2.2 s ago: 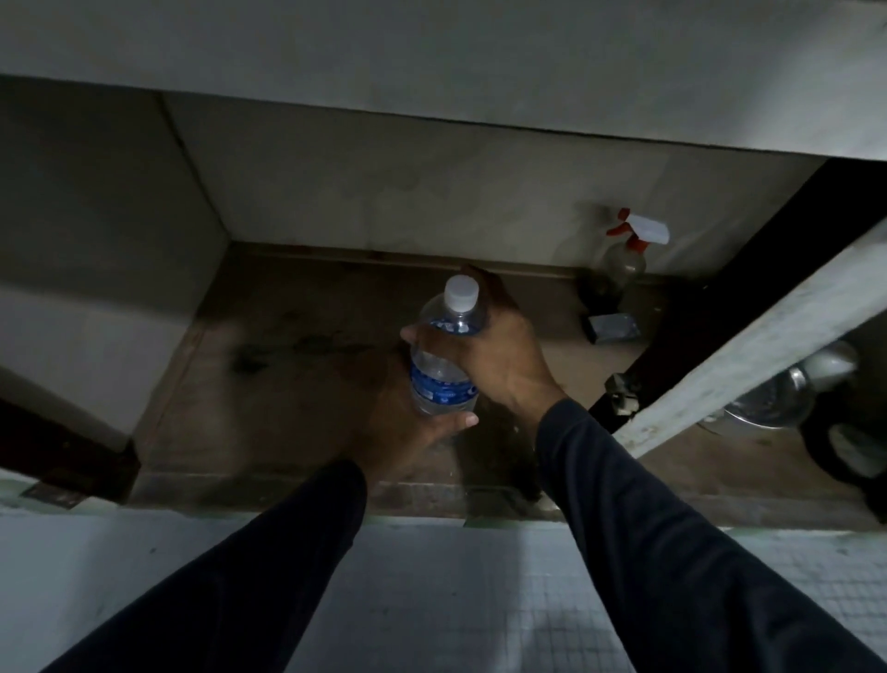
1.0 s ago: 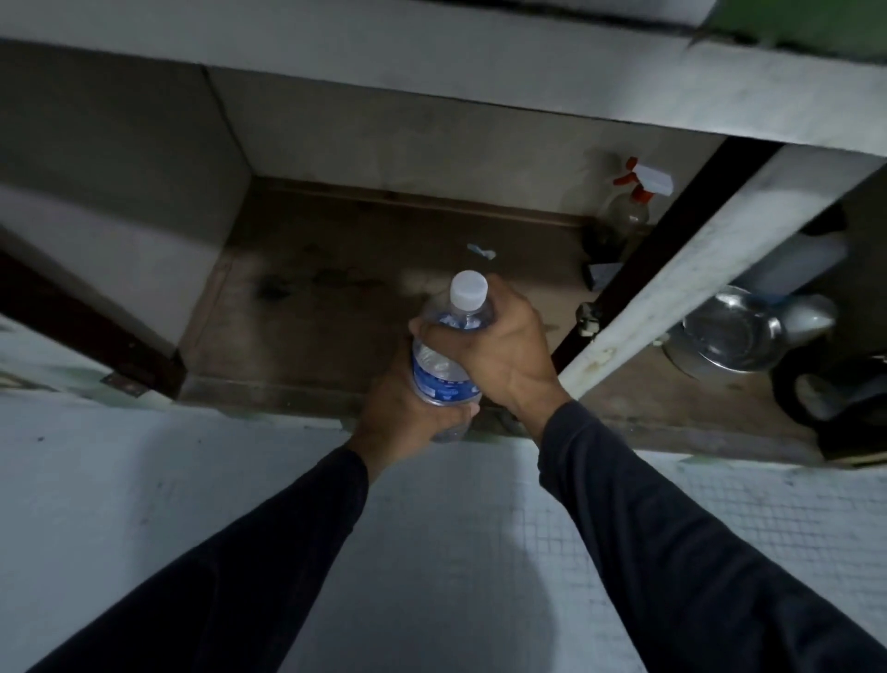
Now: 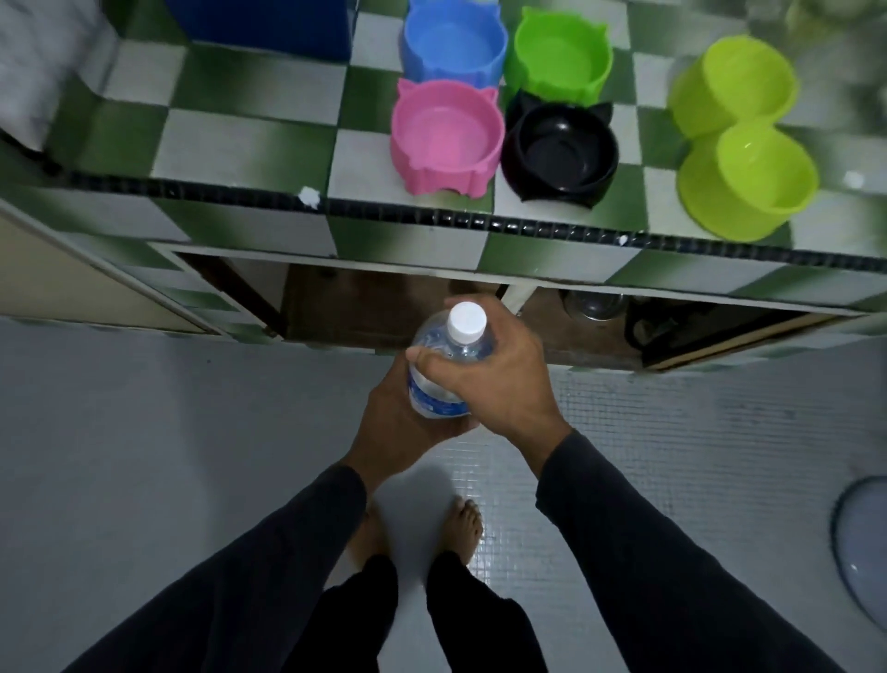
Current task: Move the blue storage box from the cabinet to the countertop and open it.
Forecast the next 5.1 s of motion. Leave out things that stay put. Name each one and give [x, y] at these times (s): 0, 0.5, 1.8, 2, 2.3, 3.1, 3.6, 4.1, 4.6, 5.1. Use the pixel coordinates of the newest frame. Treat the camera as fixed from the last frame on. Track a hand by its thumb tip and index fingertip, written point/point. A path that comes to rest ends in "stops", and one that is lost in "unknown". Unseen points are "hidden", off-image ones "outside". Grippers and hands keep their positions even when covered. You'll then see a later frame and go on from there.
clear water bottle with blue label: [446, 365] [480, 273] [863, 108] outside outside outside [877, 117] [866, 122] [869, 125] [871, 126]
left hand: [466, 424]/[443, 358] [539, 381]/[484, 232] outside outside outside outside outside outside outside outside
right hand: [412, 355]/[446, 311] [431, 148]/[535, 67] unknown

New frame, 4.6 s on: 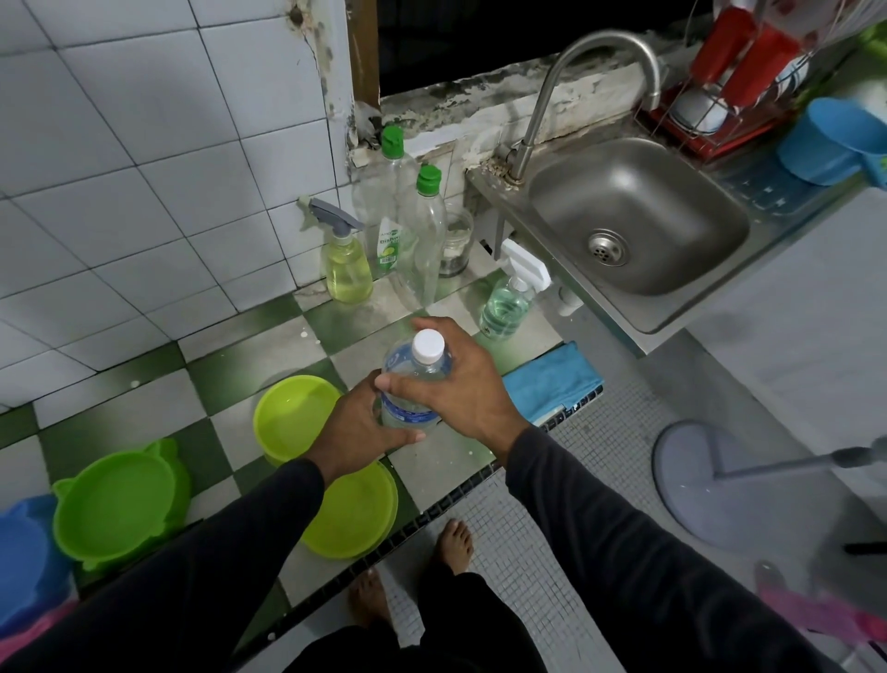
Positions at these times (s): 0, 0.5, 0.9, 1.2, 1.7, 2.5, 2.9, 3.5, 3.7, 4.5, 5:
left hand: [424, 436]/[408, 382] [403, 430]/[385, 368] [381, 459]/[359, 396] [340, 543]/[308, 480] outside outside outside outside outside outside outside
right hand: [378, 382]/[412, 328] [417, 391]/[448, 336] [438, 457]/[468, 395] [424, 523]/[432, 446] outside/[269, 581] outside outside outside outside outside outside

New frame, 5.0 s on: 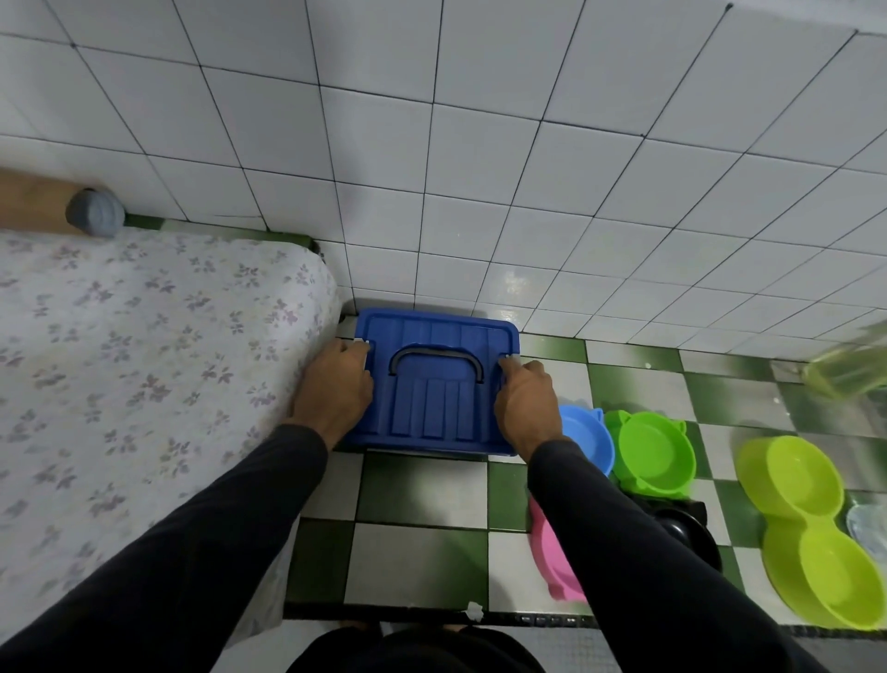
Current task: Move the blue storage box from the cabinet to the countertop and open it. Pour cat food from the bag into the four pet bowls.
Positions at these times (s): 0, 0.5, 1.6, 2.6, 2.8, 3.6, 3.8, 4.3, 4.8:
blue storage box lid with black handle: [434, 380] [435, 379] [435, 380] [208, 335] [170, 342] [157, 338] stops
left hand: [357, 372]/[361, 366] [354, 368]/[355, 370] [356, 362]/[355, 365] [55, 350]/[82, 343] [1, 347]/[30, 334] [156, 340]/[148, 321] [261, 333]/[262, 316] [448, 348]/[450, 333] [472, 348]/[468, 329]
right hand: [510, 388]/[502, 364] [509, 379]/[510, 356] [517, 377]/[516, 353] [277, 322]/[284, 294] [230, 328]/[234, 314] [265, 337]/[286, 315] [346, 339]/[362, 325] [489, 420]/[482, 386] [472, 411]/[476, 394]

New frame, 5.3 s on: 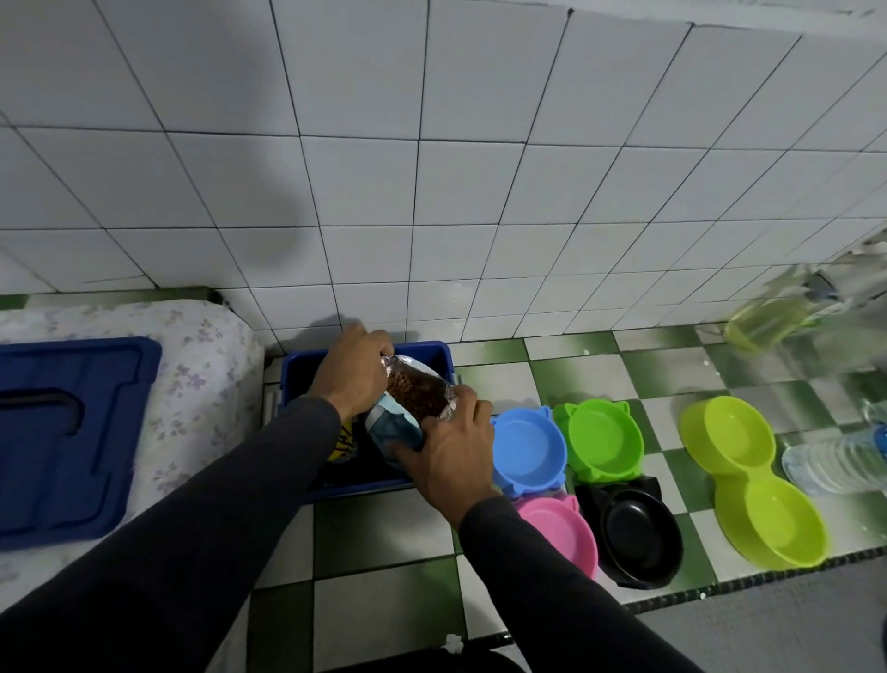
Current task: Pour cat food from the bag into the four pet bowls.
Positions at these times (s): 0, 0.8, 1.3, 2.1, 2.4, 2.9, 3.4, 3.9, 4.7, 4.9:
light blue foil cat food bag: [407, 407] [409, 405] [394, 407] [367, 376] [381, 381] [478, 422] [624, 440] [629, 444] [639, 436] [638, 436]
left hand: [378, 363]/[390, 358] [388, 358]/[392, 363] [355, 359]/[369, 360] [310, 366]/[319, 352] [350, 388]/[349, 353] [456, 431]/[436, 380] [576, 433]/[567, 424] [575, 443]/[576, 439] [602, 442]/[607, 427] [601, 443]/[603, 426]
right hand: [392, 431]/[424, 429] [436, 431]/[458, 381] [421, 428]/[429, 414] [443, 390]/[428, 377] [466, 393]/[451, 376] [561, 428]/[555, 415] [697, 431]/[681, 415] [703, 435]/[682, 420] [690, 414]/[674, 400] [683, 411]/[668, 397]

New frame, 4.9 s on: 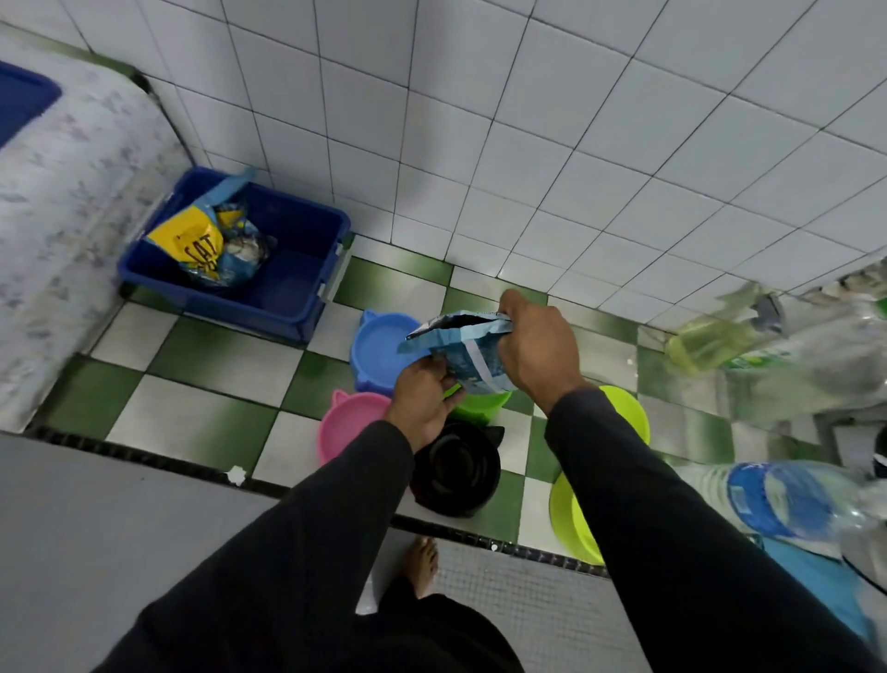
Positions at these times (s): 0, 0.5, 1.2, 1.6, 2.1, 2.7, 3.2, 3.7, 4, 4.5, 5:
light blue foil cat food bag: [468, 352] [466, 354] [452, 350] [445, 351] stops
right hand: [513, 338]/[507, 322] [497, 327]/[495, 314] [464, 315]/[472, 304] [449, 317]/[461, 304] [445, 319]/[455, 307] [440, 319]/[449, 305] [439, 317]/[447, 302] [442, 318]/[447, 305] [442, 316]/[447, 302] [440, 312]/[445, 299] [447, 316]/[454, 306]

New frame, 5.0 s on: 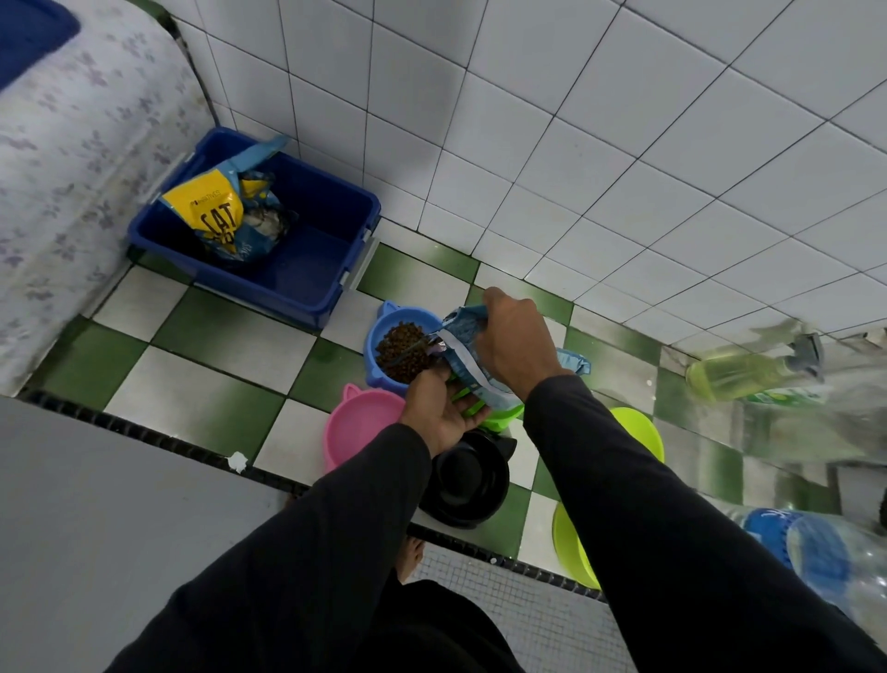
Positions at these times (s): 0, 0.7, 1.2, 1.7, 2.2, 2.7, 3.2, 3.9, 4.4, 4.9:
light blue foil cat food bag: [468, 355] [508, 364] [548, 379] [587, 393] [581, 408] [568, 403] [551, 396] [548, 387] stops
left hand: [456, 366]/[473, 363] [469, 363]/[477, 355] [512, 364]/[521, 354] [547, 382]/[552, 376] [549, 403]/[556, 399] [544, 402]/[562, 410] [537, 410]/[559, 415] [543, 409]/[555, 406] stops
right hand: [478, 324]/[486, 314] [550, 345]/[546, 346] [604, 365]/[600, 361] [648, 382]/[647, 380] [627, 388]/[621, 374] [608, 378]/[605, 370] [584, 369]/[582, 363] [576, 359]/[572, 353] stops

